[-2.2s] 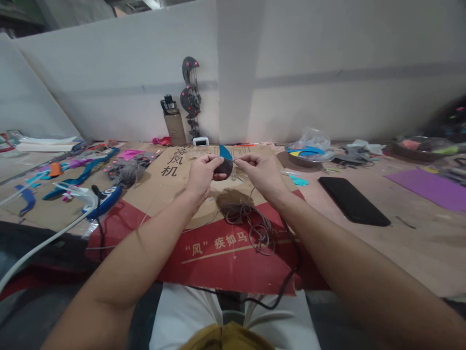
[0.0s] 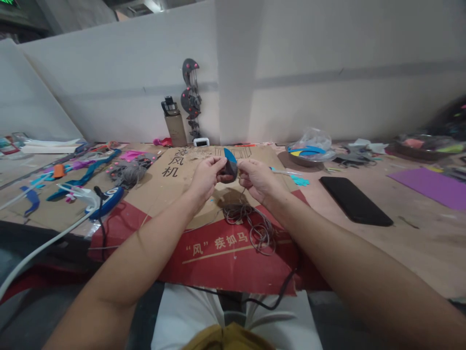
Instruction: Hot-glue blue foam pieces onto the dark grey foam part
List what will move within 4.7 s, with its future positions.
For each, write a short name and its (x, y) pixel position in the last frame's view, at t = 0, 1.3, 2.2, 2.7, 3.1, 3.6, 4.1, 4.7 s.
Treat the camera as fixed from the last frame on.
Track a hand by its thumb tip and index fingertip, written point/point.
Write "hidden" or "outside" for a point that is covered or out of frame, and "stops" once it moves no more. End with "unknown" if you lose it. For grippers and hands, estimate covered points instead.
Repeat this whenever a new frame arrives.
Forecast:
blue foam crescent wrapped in dark grey yarn: (229, 166) (233, 167) (217, 163) (210, 159) (211, 162) (212, 164) (212, 165) (212, 162)
dark blue hot glue gun: hidden hidden (262, 173) (255, 173) (249, 166) (237, 154) stops
left hand: (230, 157)/(227, 162) (232, 164)/(230, 162) (214, 157)/(217, 158) (208, 154)/(210, 153) (209, 156)/(211, 154) (213, 158)/(211, 158) (214, 158)/(212, 158) (212, 155)/(210, 155)
right hand: (235, 166)/(246, 168) (234, 162)/(231, 163) (227, 173)/(219, 173) (256, 183)/(262, 183) unknown

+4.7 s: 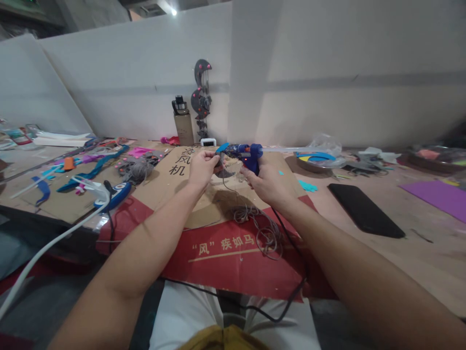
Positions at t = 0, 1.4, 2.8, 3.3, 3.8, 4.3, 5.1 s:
blue foam crescent wrapped in dark grey yarn: (221, 161) (234, 163) (239, 165) (238, 163) (234, 163) (239, 165) (240, 166)
left hand: (221, 155)/(219, 155) (232, 160)/(230, 159) (236, 159)/(233, 160) (236, 157)/(232, 157) (230, 159)/(226, 157) (234, 161)/(230, 159) (235, 163)/(233, 161)
right hand: (241, 167)/(241, 162) (243, 166)/(248, 166) (247, 162)/(247, 166) (243, 165)/(242, 168) (242, 165)/(241, 166) (248, 160)/(247, 159) (246, 161)/(249, 166)

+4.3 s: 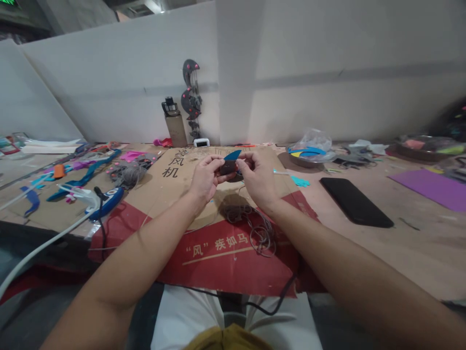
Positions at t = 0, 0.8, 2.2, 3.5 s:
left hand: (225, 161)/(221, 159) (225, 163)/(224, 161) (231, 166)/(221, 159) (231, 165)/(234, 165)
right hand: (239, 160)/(237, 158) (236, 161)/(239, 165) (237, 160)/(237, 166) (235, 162)/(234, 167)

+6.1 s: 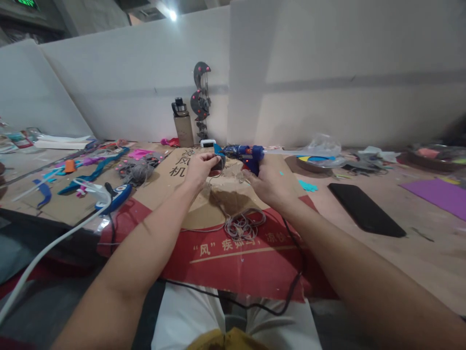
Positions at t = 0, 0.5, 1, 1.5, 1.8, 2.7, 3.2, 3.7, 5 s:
blue foam crescent wrapped in dark grey yarn: (218, 159) (218, 161) (218, 160) (216, 160) (215, 158) (232, 164) (236, 166) stops
left hand: (223, 156)/(221, 159) (224, 158)/(222, 160) (221, 158)/(221, 159) (220, 156)/(220, 157) (217, 153)/(217, 154) (236, 163)/(236, 164) stops
right hand: (244, 168)/(243, 156) (244, 171)/(243, 159) (243, 171)/(242, 162) (245, 171)/(245, 160) (246, 170)/(245, 161) (237, 169)/(240, 166) (242, 170)/(243, 173) (248, 166)/(250, 163) (248, 161)/(250, 167)

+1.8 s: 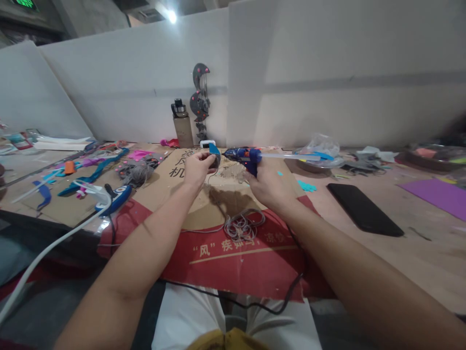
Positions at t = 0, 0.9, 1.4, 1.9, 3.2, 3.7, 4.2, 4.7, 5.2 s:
blue foam crescent wrapped in dark grey yarn: (214, 158) (232, 164) (236, 166) stops
left hand: (216, 154)/(216, 155) (236, 164)/(236, 165) (235, 165)/(234, 164) (236, 165)/(235, 164) (238, 164)/(236, 163) (233, 166)/(232, 167) stops
right hand: (246, 170)/(245, 161) (237, 169)/(239, 167) (242, 170)/(243, 174) (248, 166)/(249, 164) (248, 161)/(250, 168) (242, 165)/(247, 168) (243, 167)/(252, 170) (241, 164)/(247, 167) (242, 166)/(246, 169)

